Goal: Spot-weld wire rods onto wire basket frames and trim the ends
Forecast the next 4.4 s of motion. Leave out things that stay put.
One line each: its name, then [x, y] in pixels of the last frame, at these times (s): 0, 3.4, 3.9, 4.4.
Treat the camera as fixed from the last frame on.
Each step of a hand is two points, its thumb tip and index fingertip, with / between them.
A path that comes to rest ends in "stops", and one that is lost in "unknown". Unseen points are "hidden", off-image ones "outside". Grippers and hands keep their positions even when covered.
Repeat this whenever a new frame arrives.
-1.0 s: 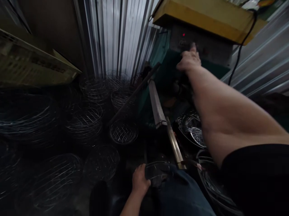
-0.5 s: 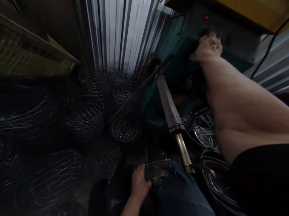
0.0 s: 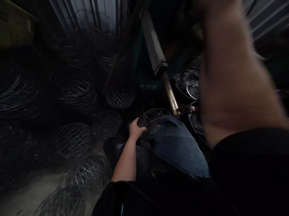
round wire basket frame: [155, 122] hidden hidden [177, 157]
flat round wire grid: hidden hidden [74, 194] [176, 170]

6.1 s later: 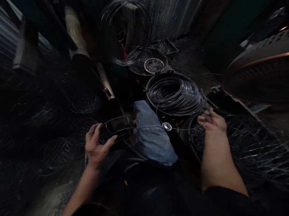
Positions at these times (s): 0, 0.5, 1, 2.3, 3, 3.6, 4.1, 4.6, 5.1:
round wire basket frame: [119, 128] [114, 134] [114, 134] [107, 118] [110, 111] [108, 105] [107, 101] [107, 100] [110, 101]
thin wire rod: hidden [186, 135] [183, 152] hidden hidden hidden hidden hidden hidden
left hand: [114, 135]/[102, 124] [167, 135]/[168, 132] [163, 154]/[172, 154] [99, 126]/[91, 112] [100, 117]/[103, 109] [101, 112]/[102, 105] [100, 108]/[100, 101] [101, 107]/[100, 100] [103, 112]/[95, 104]

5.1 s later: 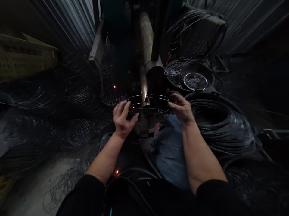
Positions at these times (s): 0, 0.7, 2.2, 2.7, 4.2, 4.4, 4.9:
left hand: [138, 115]/[135, 104] [156, 122]/[144, 108] [147, 110]/[146, 112] [147, 108]/[146, 110] [149, 122]/[142, 110] [155, 124]/[144, 106] [149, 117]/[140, 102]
right hand: [166, 103]/[169, 96] [159, 114]/[161, 115] [159, 112]/[156, 114] [158, 108]/[157, 110] [165, 124]/[165, 123] [166, 124]/[163, 124] [158, 107]/[156, 109]

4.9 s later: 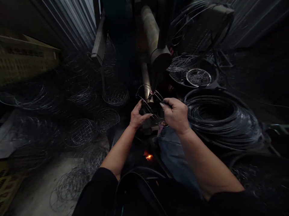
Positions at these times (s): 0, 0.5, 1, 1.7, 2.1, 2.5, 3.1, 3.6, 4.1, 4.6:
left hand: [152, 114]/[144, 99] [153, 115]/[145, 101] [152, 114]/[146, 104] [151, 109]/[147, 103] [150, 112]/[149, 111] [148, 109]/[147, 109] [148, 109]/[147, 108] [148, 108]/[148, 109] [143, 103]/[147, 110] [142, 105]/[149, 113]
right hand: [163, 104]/[160, 105] [164, 111]/[166, 109] [166, 112]/[163, 113] [160, 104]/[159, 105] [167, 118]/[163, 118] [162, 110]/[160, 111] [162, 112]/[159, 112] [163, 111]/[160, 109] [163, 111]/[159, 110] [160, 106]/[160, 104]

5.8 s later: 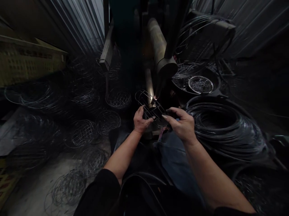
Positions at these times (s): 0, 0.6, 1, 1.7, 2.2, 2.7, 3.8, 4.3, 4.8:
round wire basket frame: [151, 108] [150, 107] [150, 109] [152, 107] [156, 109] [157, 110] [153, 107] [156, 120] [160, 129]
left hand: [155, 117]/[147, 105] [153, 119]/[148, 108] [152, 120]/[147, 108] [156, 119]/[148, 107] [150, 99]/[152, 98] [149, 99]/[152, 99] [150, 118]/[148, 111] [160, 127]/[153, 113] [159, 133]/[158, 129]
right hand: [165, 115]/[166, 112] [158, 108]/[160, 108] [157, 111]/[158, 108] [164, 112]/[165, 107] [164, 109]/[163, 104] [163, 107]/[161, 103] [165, 102]/[168, 101] [159, 123]/[161, 122] [174, 152]/[181, 137]

